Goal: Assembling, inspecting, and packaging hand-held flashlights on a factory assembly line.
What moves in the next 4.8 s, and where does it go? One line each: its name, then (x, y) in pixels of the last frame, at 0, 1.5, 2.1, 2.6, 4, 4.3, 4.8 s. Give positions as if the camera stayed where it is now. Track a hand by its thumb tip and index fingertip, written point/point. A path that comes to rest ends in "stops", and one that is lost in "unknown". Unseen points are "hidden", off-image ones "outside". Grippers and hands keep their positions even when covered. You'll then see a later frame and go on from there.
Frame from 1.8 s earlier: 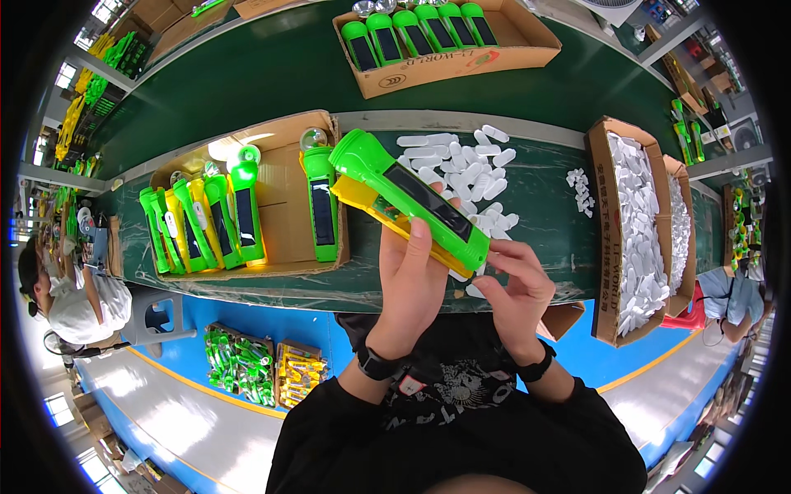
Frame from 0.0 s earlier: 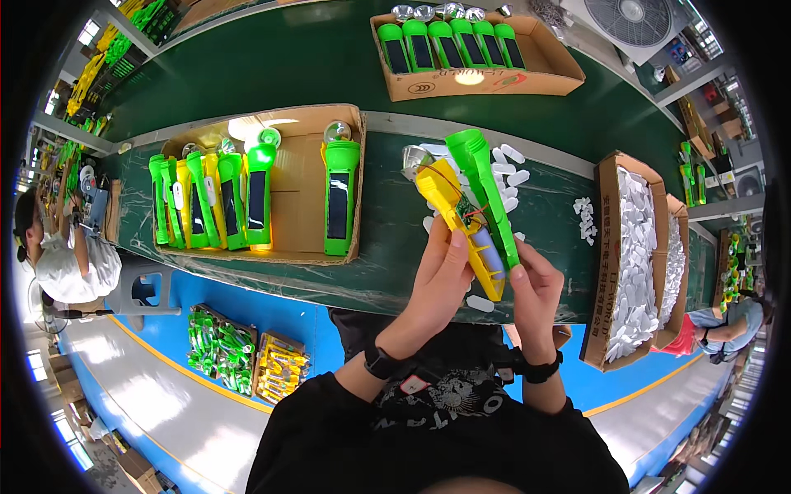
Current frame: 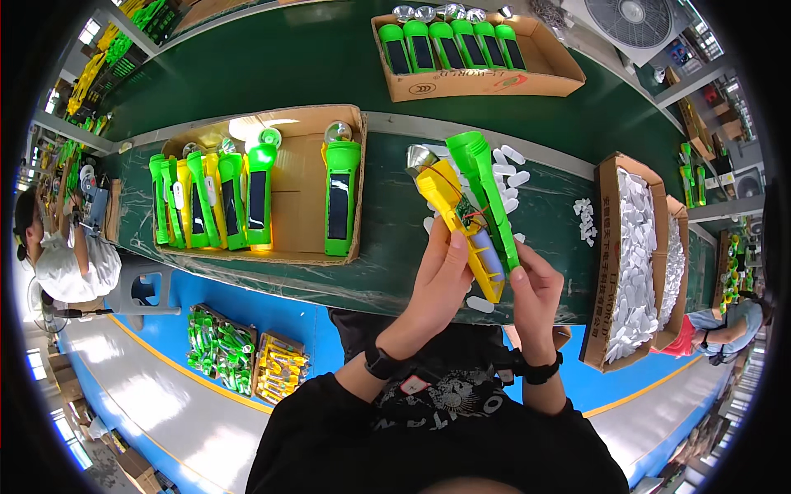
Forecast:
green and yellow flashlight: (473, 219) (423, 257) (439, 230) (436, 230) (435, 234) (451, 273) (480, 315)
white oval plastic cover: hidden (499, 187) (448, 249) (428, 248) (420, 238) (433, 284) (460, 324)
left hand: (450, 228)/(468, 200) (439, 282)/(435, 241) (469, 258)/(450, 216) (461, 253)/(435, 216) (432, 239)/(437, 209) (466, 303)/(475, 260) (486, 349)/(503, 328)
right hand: (509, 270)/(510, 239) (498, 210)/(494, 202) (457, 258)/(463, 249) (439, 261)/(447, 255) (454, 284)/(465, 253) (513, 272)/(521, 239) (506, 290)/(489, 274)

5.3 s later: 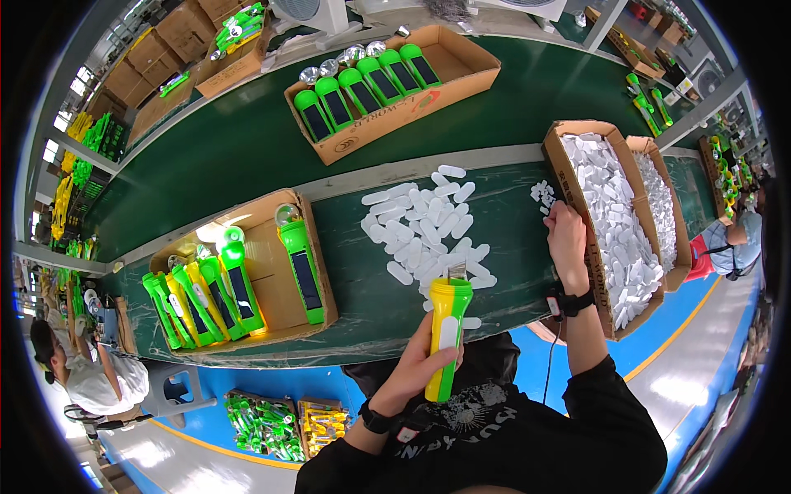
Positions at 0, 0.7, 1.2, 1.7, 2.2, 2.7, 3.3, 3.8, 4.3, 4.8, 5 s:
green and yellow flashlight: (446, 336) (427, 295) (431, 289) (421, 292) (404, 286) (419, 242) (449, 31) (437, 55) stops
white oval plastic cover: (449, 335) hidden hidden hidden (406, 271) (421, 226) hidden hidden hidden hidden hidden
small white switch button: (548, 212) (437, 306) (441, 298) (426, 285) hidden hidden hidden hidden hidden hidden hidden
left hand: (456, 353)/(457, 310) (448, 321)/(403, 287) (449, 321)/(406, 288) (445, 308)/(399, 272) (409, 296)/(406, 264) (390, 300)/(372, 268) (244, 364)/(228, 360) (248, 343)/(231, 337) (244, 343)/(229, 338) (247, 337)/(230, 329) (242, 319)/(222, 312)
right hand: (554, 218)/(556, 214) (437, 312)/(442, 305) (438, 294)/(429, 261) (426, 283)/(421, 254) (438, 294)/(423, 265) (436, 299)/(438, 233) (457, 66)/(444, 42) (451, 82)/(441, 64) (451, 84)/(447, 73) (461, 75)/(459, 66) (462, 35)/(475, 26)

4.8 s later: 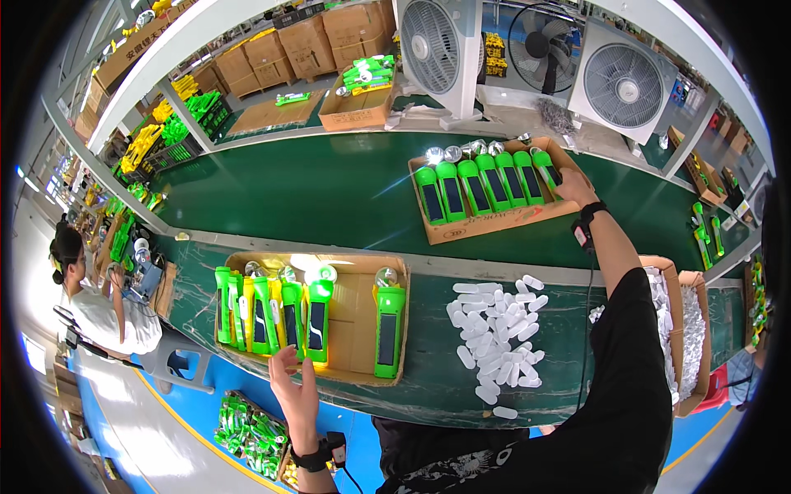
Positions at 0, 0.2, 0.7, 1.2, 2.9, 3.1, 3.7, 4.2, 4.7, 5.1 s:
green and yellow flashlight: (318, 321) (318, 321) (323, 302) (323, 303) (440, 343) (440, 345) (421, 374) (433, 385) (455, 361) (452, 365)
white oval plastic cover: hidden hidden hidden hidden hidden hidden hidden (532, 310) (454, 379) (453, 382)
left hand: (307, 363)/(293, 350) (308, 346)/(291, 333) (339, 333)/(315, 319) (330, 327)/(302, 306) (420, 344)/(440, 325) (422, 343)/(440, 321) (435, 382)/(427, 346) (456, 403)/(442, 360) (495, 384)/(460, 346) (469, 372)/(463, 351)
right hand: (556, 189)/(556, 180) (568, 155)/(579, 147) (541, 335)/(541, 305) (496, 398)/(500, 378) (471, 387)/(471, 356) (473, 388)/(472, 357) (525, 337)/(522, 322) (531, 322)/(534, 316) (460, 381)/(469, 378) (459, 384)/(472, 387)

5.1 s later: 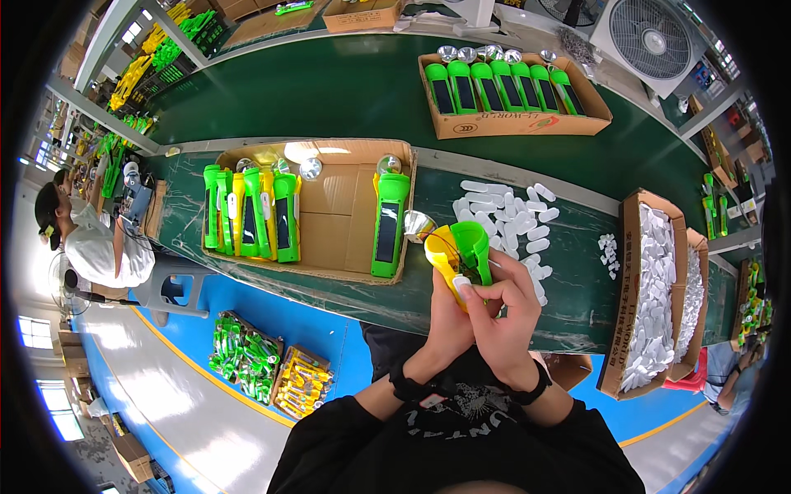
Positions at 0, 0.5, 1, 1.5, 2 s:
green and yellow flashlight: (461, 266) (466, 261) (459, 266) (491, 333) (491, 326)
white oval plastic cover: (461, 285) (459, 276) (442, 269) (477, 335) (489, 309)
left hand: (478, 276)/(472, 252) (482, 279)/(479, 252) (445, 258)/(468, 240) (494, 348)/(514, 330) (488, 309)/(516, 306)
right hand: (467, 288)/(482, 293) (487, 294)/(501, 269) (474, 313)/(491, 279) (516, 313)/(502, 296) (601, 260)/(606, 250)

